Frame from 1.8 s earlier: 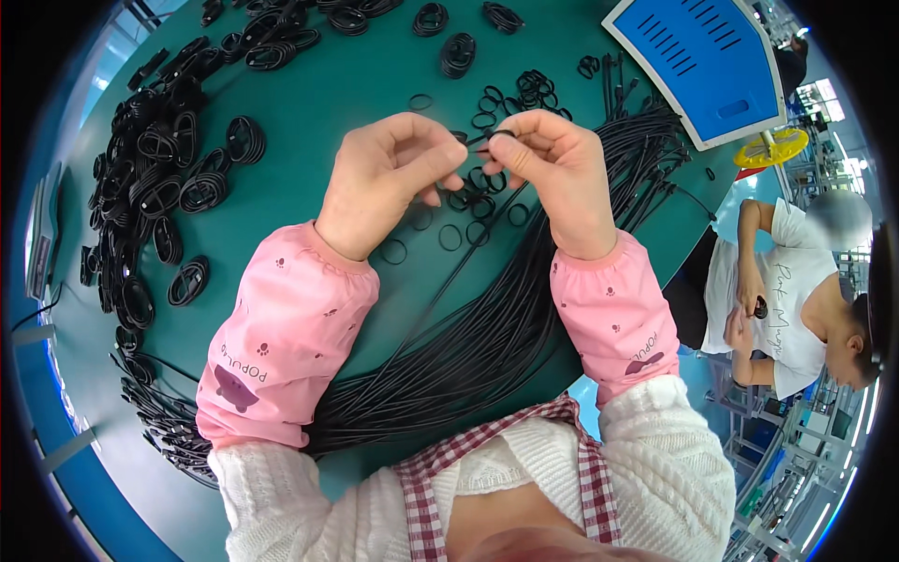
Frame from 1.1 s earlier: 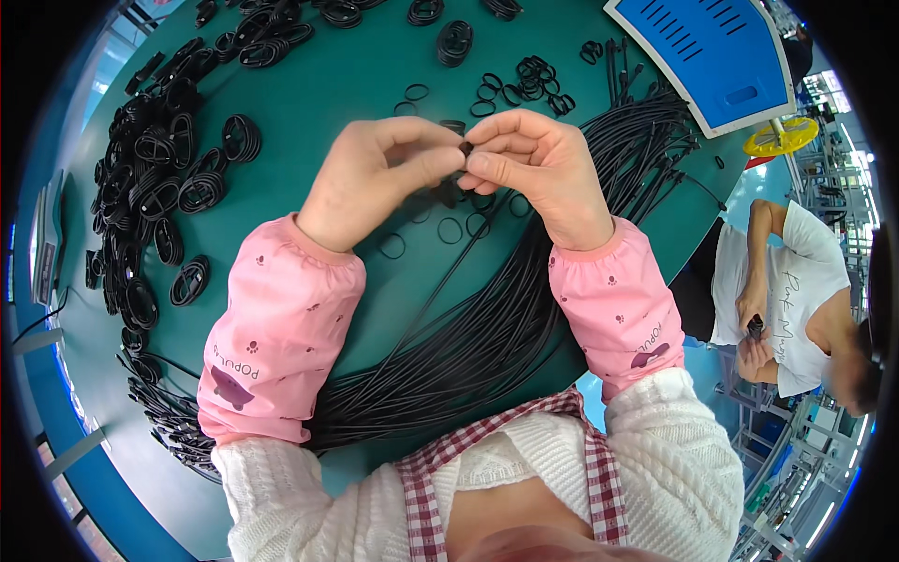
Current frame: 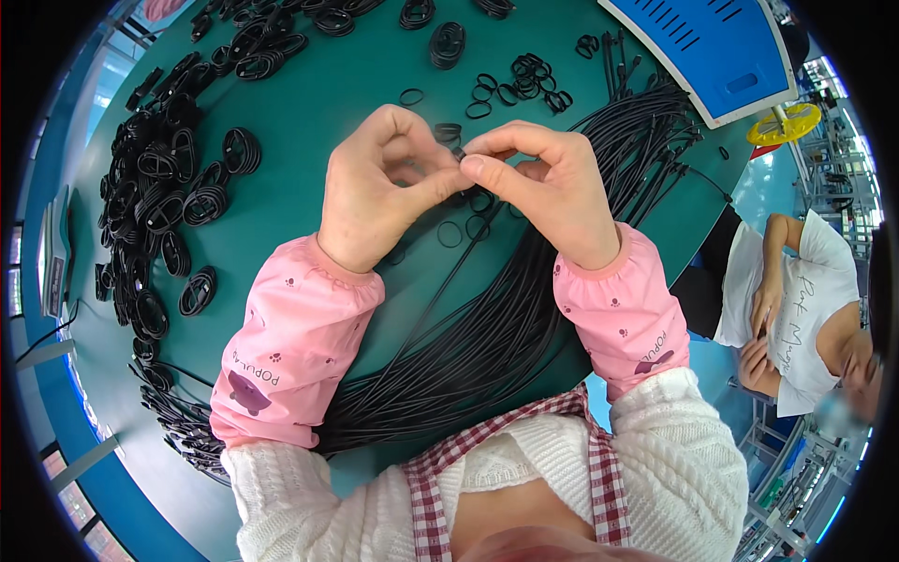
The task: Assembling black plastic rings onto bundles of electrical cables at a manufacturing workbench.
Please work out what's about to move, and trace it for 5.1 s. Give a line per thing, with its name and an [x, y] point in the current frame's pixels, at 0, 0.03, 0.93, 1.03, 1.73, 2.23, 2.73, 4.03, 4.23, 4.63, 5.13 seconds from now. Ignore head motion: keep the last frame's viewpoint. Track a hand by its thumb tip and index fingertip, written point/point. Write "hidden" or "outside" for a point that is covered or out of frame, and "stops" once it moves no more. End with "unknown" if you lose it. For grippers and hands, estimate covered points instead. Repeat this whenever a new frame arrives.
clump of black rings: [459, 156] [462, 156] [465, 153] [467, 156] [466, 153] [516, 253] [512, 374] [567, 210] [500, 177] hidden hidden
left hand: [464, 174]/[425, 148] [463, 175]/[426, 149] [459, 172]/[433, 144] [455, 174]/[425, 144] [460, 176]/[426, 147] [499, 282]/[462, 248] [501, 384]/[478, 361] [334, 257]/[321, 248] [374, 215]/[370, 201] [393, 213]/[395, 192] [424, 199]/[430, 179]
right hand: [477, 166]/[470, 160] [478, 164]/[472, 160] [482, 161]/[476, 145] [483, 161]/[482, 145] [471, 165]/[474, 172] [529, 266]/[523, 258] [527, 389]/[530, 368] [585, 221]/[578, 205] [528, 185]/[529, 176] [556, 92]/[555, 84] [538, 114]/[543, 109]

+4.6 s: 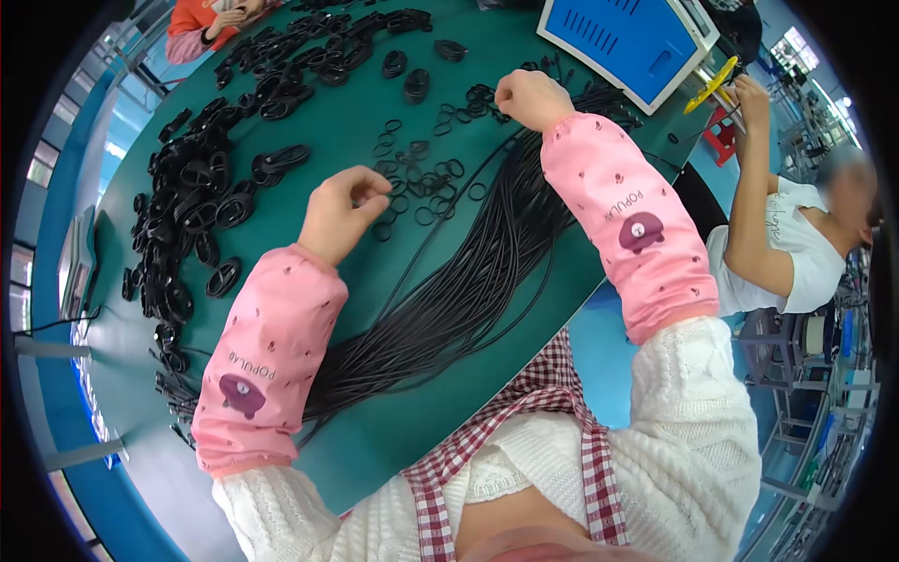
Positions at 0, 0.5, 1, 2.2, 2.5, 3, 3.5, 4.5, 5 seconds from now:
clump of black rings: hidden [486, 113] [444, 174] [442, 167] [412, 187] [385, 196] [348, 207] [416, 177] [445, 221]
left hand: [382, 205]/[383, 190] [401, 185]/[405, 173] [371, 182]/[379, 174] [409, 177]/[410, 174] [395, 193]/[397, 185] [386, 190]/[381, 178] [346, 199]/[350, 188] [420, 182]/[420, 165] [412, 225]/[418, 230]
right hand: [503, 110]/[503, 105] [488, 128]/[492, 124] [457, 169]/[452, 163] [452, 171]/[448, 162] [436, 184]/[428, 174] [403, 200]/[400, 189] [444, 154]/[441, 147] [437, 169]/[433, 165] [458, 234]/[450, 225]

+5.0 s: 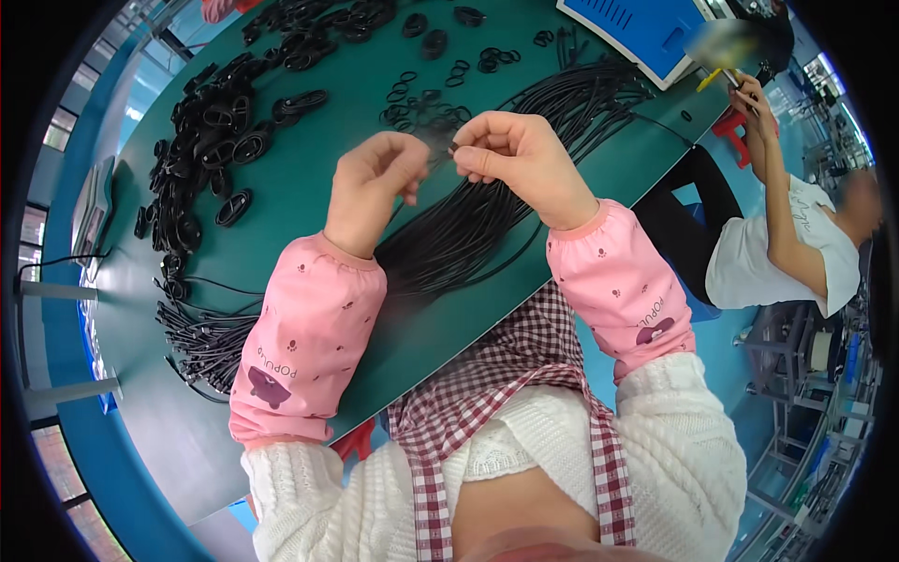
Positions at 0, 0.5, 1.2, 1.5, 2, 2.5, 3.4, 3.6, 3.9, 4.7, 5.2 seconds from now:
clump of black rings: [449, 149] [397, 150] hidden hidden hidden hidden hidden hidden hidden hidden hidden
clump of black rings: [490, 60] [490, 60] [461, 82] [448, 94] hidden hidden hidden hidden hidden hidden hidden
clump of black rings: hidden hidden [497, 51] [497, 51] [497, 51] [467, 73] [371, 165] [367, 170] [358, 170] hidden hidden
left hand: [418, 151]/[424, 159] [380, 145]/[381, 156] [428, 113]/[428, 99] [426, 108]/[429, 104] [377, 158]/[396, 142] [423, 106]/[427, 90] [370, 172]/[373, 173] [362, 170]/[367, 165] [354, 168]/[353, 164] [431, 133]/[431, 126] [380, 121]/[381, 119]
right hand: [460, 158]/[454, 152] [500, 91]/[500, 86] [469, 83]/[459, 82] [468, 94]/[458, 89] [533, 62]/[523, 55] [474, 76]/[470, 74] [379, 161]/[381, 167] [372, 165]/[377, 173] [426, 161]/[410, 150] [441, 135]/[428, 108] [455, 192]/[441, 167]

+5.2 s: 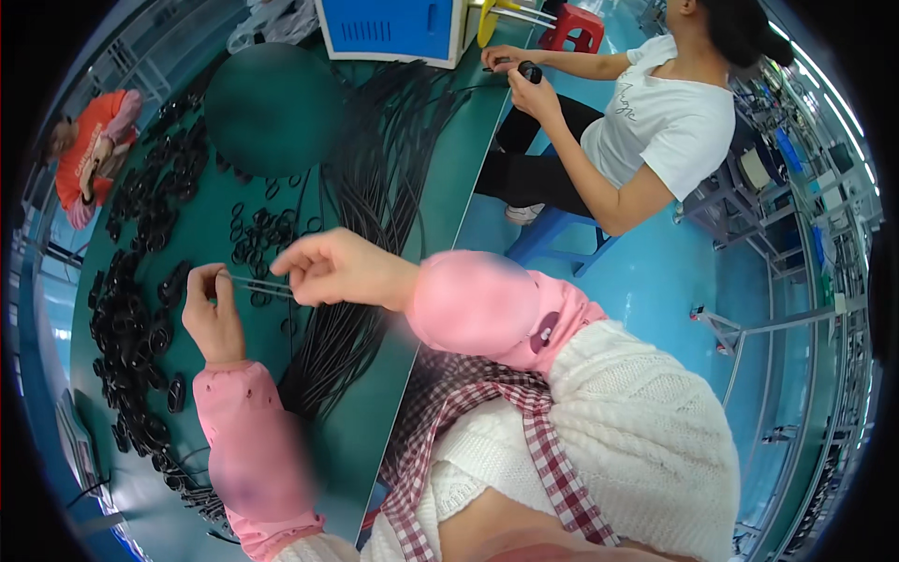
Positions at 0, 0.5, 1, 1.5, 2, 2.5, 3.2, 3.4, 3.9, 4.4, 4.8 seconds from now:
black elastic ring: [257, 284] [358, 281] [315, 314] [336, 283] hidden hidden [270, 135] [250, 205] [241, 267] [241, 294] [246, 275]
clump of black rings: hidden hidden hidden hidden hidden hidden [264, 165] [241, 240] [187, 345] [230, 340] [225, 341]
left hand: [228, 270]/[228, 267] [339, 283]/[338, 280] [312, 315]/[312, 310] [345, 326]/[347, 325] [253, 299]/[257, 297] [251, 311]/[255, 312] [247, 277]/[249, 270] [232, 244]/[240, 239] [189, 345]/[192, 338] [224, 344]/[224, 335] [220, 344]/[220, 336]
right hand: [301, 298]/[284, 282] [373, 288]/[359, 285] [322, 324]/[294, 311] [359, 290]/[336, 294] [324, 144]/[302, 108] [287, 168]/[276, 156] [271, 157]/[263, 155] [248, 235]/[241, 229] [238, 299]/[234, 286] [243, 324]/[232, 311] [242, 300]/[236, 291]

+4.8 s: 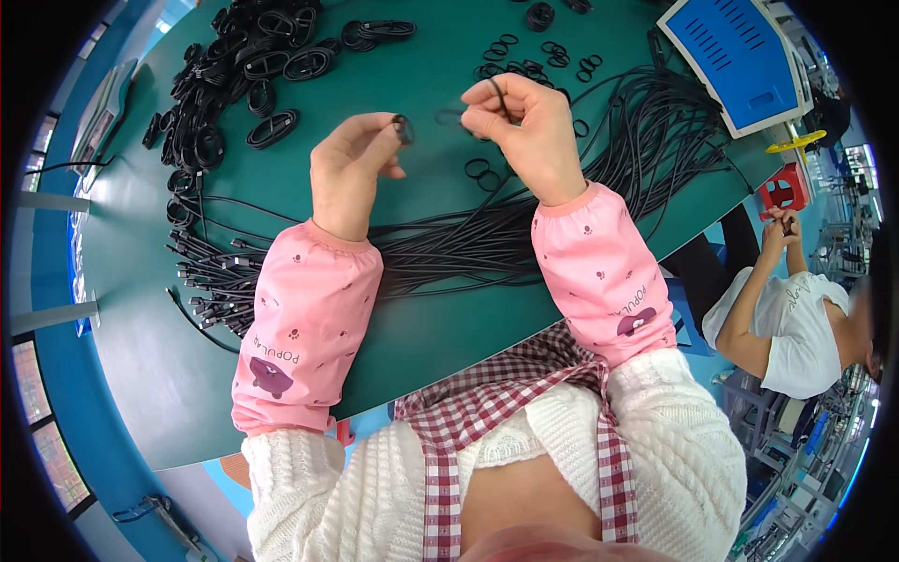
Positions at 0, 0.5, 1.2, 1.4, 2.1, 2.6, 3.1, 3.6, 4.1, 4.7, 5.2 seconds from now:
black elastic ring: [500, 100] [497, 113] [491, 115] [485, 120] [477, 124] [508, 117] [515, 123] [522, 128] [517, 122] [551, 172] [577, 215]
clump of black rings: [402, 129] [420, 143] [456, 136] [441, 145] [432, 153] hidden hidden hidden hidden hidden hidden
left hand: [397, 128]/[398, 120] [410, 136]/[421, 133] [392, 130]/[401, 114] [424, 141]/[432, 126] [418, 157]/[421, 133] [411, 160]/[410, 139] [388, 128]/[398, 113] [439, 145]/[433, 135] [436, 139]/[436, 137] [414, 160]/[422, 113] [506, 56]/[517, 38]
right hand: [470, 114]/[471, 102] [470, 126]/[470, 114] [469, 134]/[460, 120] [462, 140]/[456, 127] [451, 149]/[448, 125] [481, 138]/[484, 123] [519, 128]/[502, 110] [497, 148]/[498, 133] [490, 144]/[497, 133] [526, 139]/[513, 130] [579, 219]/[565, 207]

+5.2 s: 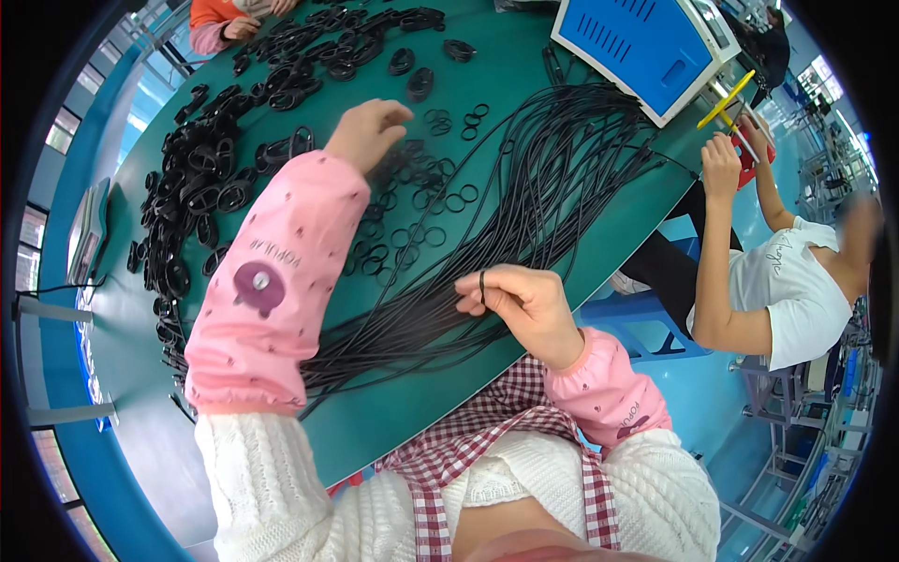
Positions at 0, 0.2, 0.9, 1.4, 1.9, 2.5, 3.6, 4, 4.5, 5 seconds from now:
black elastic ring: [482, 287] [509, 287] [607, 291] [585, 331] [556, 376] [497, 389] [587, 349] [697, 348] [729, 316] [642, 311]
left hand: [404, 135]/[412, 112] [453, 130]/[465, 107] [587, 304]/[583, 307] [540, 372]/[553, 365] [538, 390]/[543, 375] [471, 327]/[473, 318] [572, 372]/[562, 377] [593, 354]/[591, 351] [642, 283]/[600, 285] [618, 342]/[583, 324]
right hand: [486, 289]/[467, 283] [517, 290]/[504, 277] [597, 325]/[607, 300] [576, 424]/[575, 418] [576, 384]/[556, 376] [516, 436]/[508, 426] [597, 359]/[593, 331] [692, 353]/[693, 335] [716, 335]/[725, 311] [641, 333]/[640, 314]

